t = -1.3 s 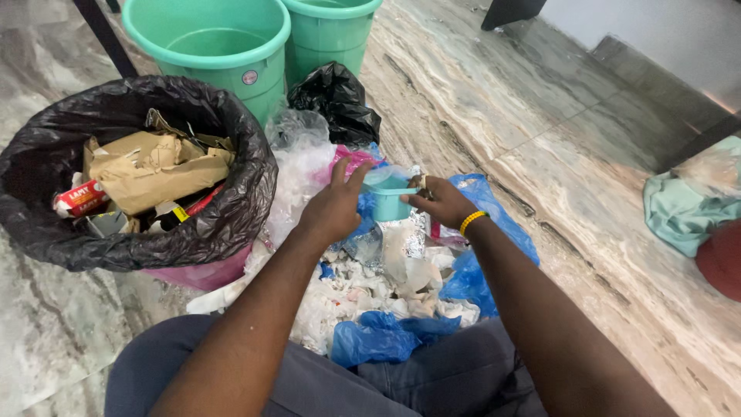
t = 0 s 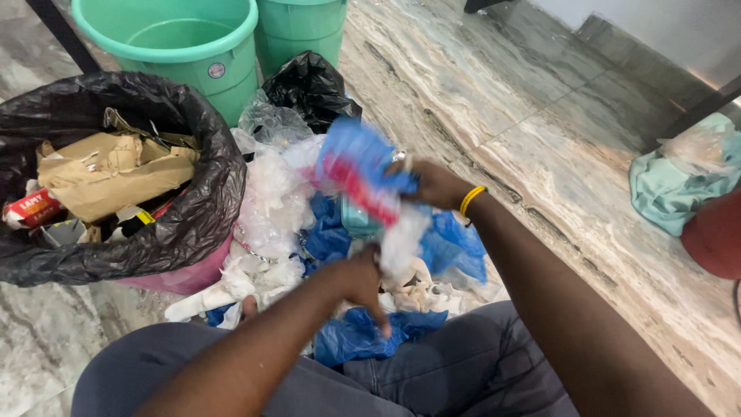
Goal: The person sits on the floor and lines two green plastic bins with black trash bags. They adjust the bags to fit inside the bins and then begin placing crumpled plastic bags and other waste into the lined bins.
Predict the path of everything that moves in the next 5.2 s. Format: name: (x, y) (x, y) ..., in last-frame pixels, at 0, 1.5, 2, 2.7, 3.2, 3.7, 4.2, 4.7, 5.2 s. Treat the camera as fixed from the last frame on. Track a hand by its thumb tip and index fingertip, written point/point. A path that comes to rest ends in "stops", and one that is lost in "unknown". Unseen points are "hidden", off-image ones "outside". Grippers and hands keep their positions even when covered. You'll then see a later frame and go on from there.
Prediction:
pink bin with black liner and cardboard scraps: (116, 188) (116, 188) (116, 188) (116, 188) (82, 198) outside (114, 45) (324, 51) (480, 44)
blue plastic bag with red wrapper: (370, 180) (342, 259) (316, 227) stops
crumpled dark blue plastic bag: (365, 334) (365, 334) (379, 292) (363, 303) stops
crumpled white paper: (417, 292) (406, 284) (371, 233) (371, 258) stops
left hand: (378, 327)/(386, 267) (357, 329)/(382, 284) (358, 282)/(360, 259) outside outside outside (16, 126)/outside (236, 120)/(171, 28) (386, 95)/(358, 13)
right hand: (400, 199)/(387, 174) (431, 283)/(448, 262) (390, 253)/(397, 251) (197, 141)/(226, 144) (176, 147)/(192, 137) (109, 88)/(109, 71) (275, 48)/(273, 19) (449, 73)/(452, 42) (563, 95)/(582, 58)

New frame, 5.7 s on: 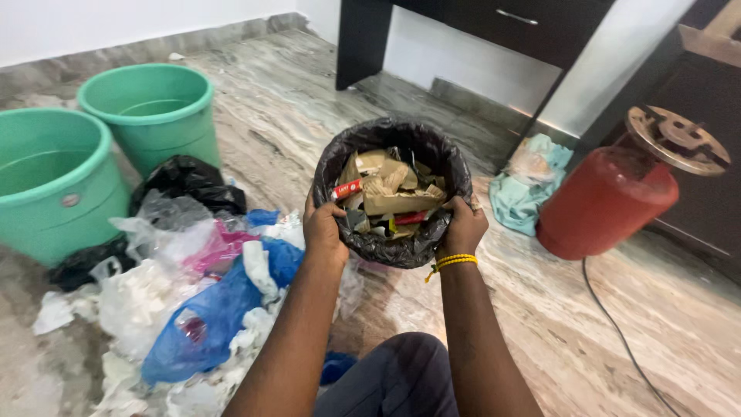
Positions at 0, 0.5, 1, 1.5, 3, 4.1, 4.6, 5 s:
pink bin with black liner and cardboard scraps: (391, 195) (413, 216) (419, 213) (421, 204) (410, 213) stops
green plastic bin: (49, 183) (49, 183) (49, 183) (49, 183) outside outside outside outside
left hand: (340, 211)/(327, 175) (373, 218)/(360, 188) (386, 211)/(367, 188) (367, 201)/(357, 194) outside outside outside outside
right hand: (451, 202)/(454, 193) (466, 219)/(467, 211) (495, 204)/(486, 205) (490, 200)/(506, 197) (69, 184)/(82, 177) outside outside/(34, 290) (73, 236)/(60, 227)

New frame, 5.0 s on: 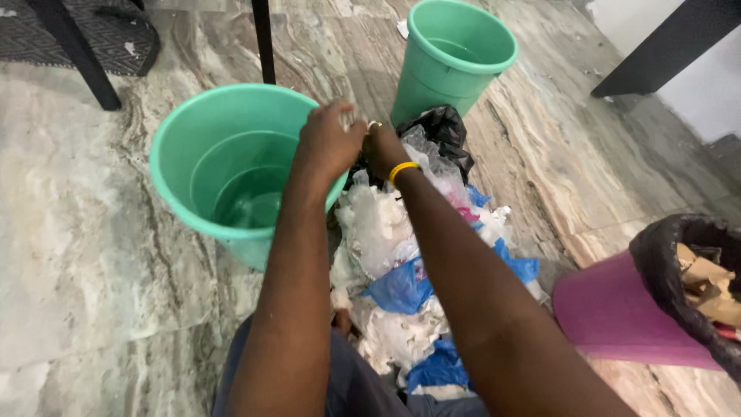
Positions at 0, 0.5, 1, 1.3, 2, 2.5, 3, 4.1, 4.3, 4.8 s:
green plastic bin: (241, 171) (253, 168) (303, 189) (309, 240) stops
black trash bag: (359, 171) (369, 135) (383, 86) (394, 86) (332, 121) (300, 84) (324, 88) (309, 101) (323, 97) (329, 146)
left hand: (360, 120)/(351, 109) (352, 176)/(339, 127) (397, 197)/(388, 144) (397, 125)/(359, 120) (323, 78)/(299, 69) (205, 54)/(188, 44) (247, 80)/(250, 52) (244, 74)/(248, 66) (277, 90)/(276, 79) (245, 63)/(267, 78)
right hand: (361, 145)/(356, 132) (361, 165)/(364, 167) (418, 83)/(422, 83) (440, 70)/(441, 70) (331, 119)/(355, 77) (411, 77)/(405, 79) (423, 80)/(433, 67) (384, 132)/(381, 116) (409, 79)/(377, 85) (404, 114)/(383, 110)

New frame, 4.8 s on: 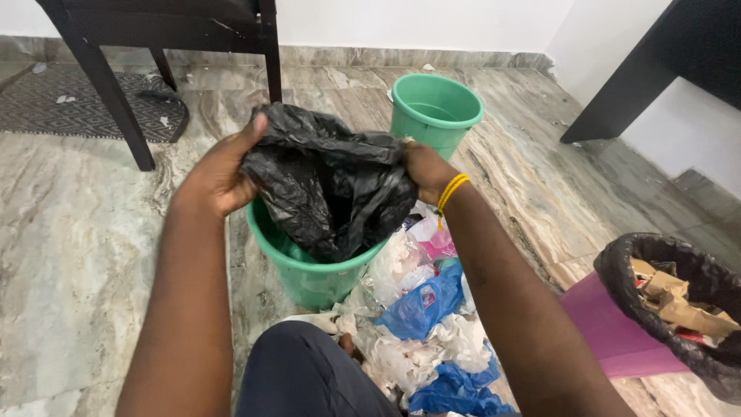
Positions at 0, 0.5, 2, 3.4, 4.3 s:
black trash bag: (329, 180) (326, 188) (322, 201) (332, 201) (314, 214)
left hand: (267, 121)/(280, 132) (239, 150)/(239, 143) (269, 217)/(271, 146) (291, 190)/(291, 187) (262, 297)/(282, 288)
right hand: (388, 154)/(371, 152) (394, 156)/(381, 157) (375, 184)/(381, 169) (388, 173)/(377, 173) (368, 165)/(381, 181)

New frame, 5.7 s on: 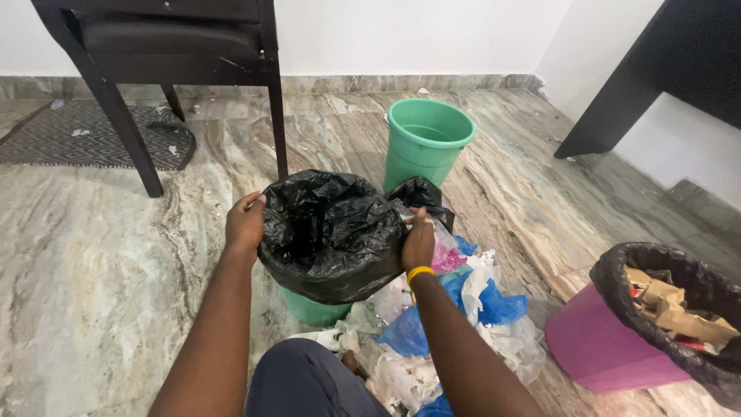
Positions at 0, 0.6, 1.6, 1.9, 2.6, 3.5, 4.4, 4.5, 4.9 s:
green plastic bin: (326, 253) (319, 246) (323, 230) (318, 230) (318, 228) (322, 234) (322, 240) stops
black trash bag: (331, 234) (324, 234) (308, 236) (302, 236) (300, 238) (302, 243) (321, 230) (323, 233) (324, 241)
left hand: (262, 197)/(263, 195) (334, 192)/(346, 199) (348, 273)/(346, 278) (349, 283)/(346, 287) (361, 245)/(356, 248) (351, 265)/(346, 266) (240, 234)/(245, 218) (239, 237)/(243, 221) (260, 266)/(254, 242)
right hand: (422, 211)/(409, 211) (384, 180)/(382, 188) (351, 197)/(368, 196) (351, 195)/(362, 196) (361, 199)/(367, 200) (365, 202)/(371, 204) (387, 206)/(374, 195) (389, 203)/(375, 200) (398, 243)/(386, 213)

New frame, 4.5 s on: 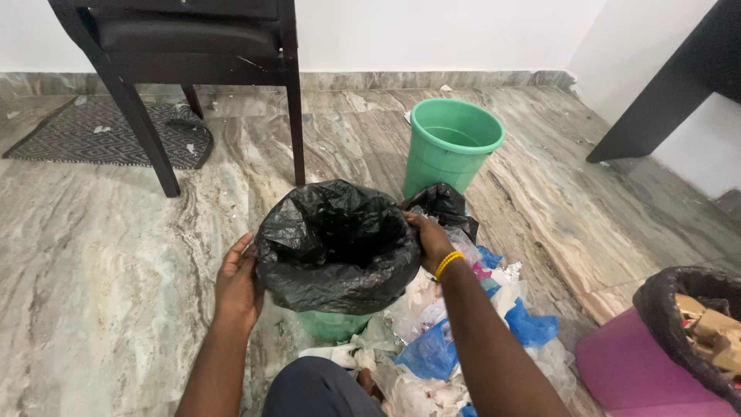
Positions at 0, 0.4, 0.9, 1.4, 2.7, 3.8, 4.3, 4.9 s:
left hand: (251, 250)/(256, 232) (271, 283)/(265, 256) (247, 259)/(266, 265) (273, 264)/(270, 259) (256, 272)/(259, 268) (278, 279)/(278, 270) (293, 265)/(287, 260) (294, 271)/(280, 265)
right hand: (409, 217)/(394, 212) (418, 262)/(406, 228) (411, 237)/(405, 239) (403, 253)/(399, 253) (388, 279)/(387, 272) (390, 283)/(393, 276) (380, 273)/(388, 268) (388, 290)/(397, 277)

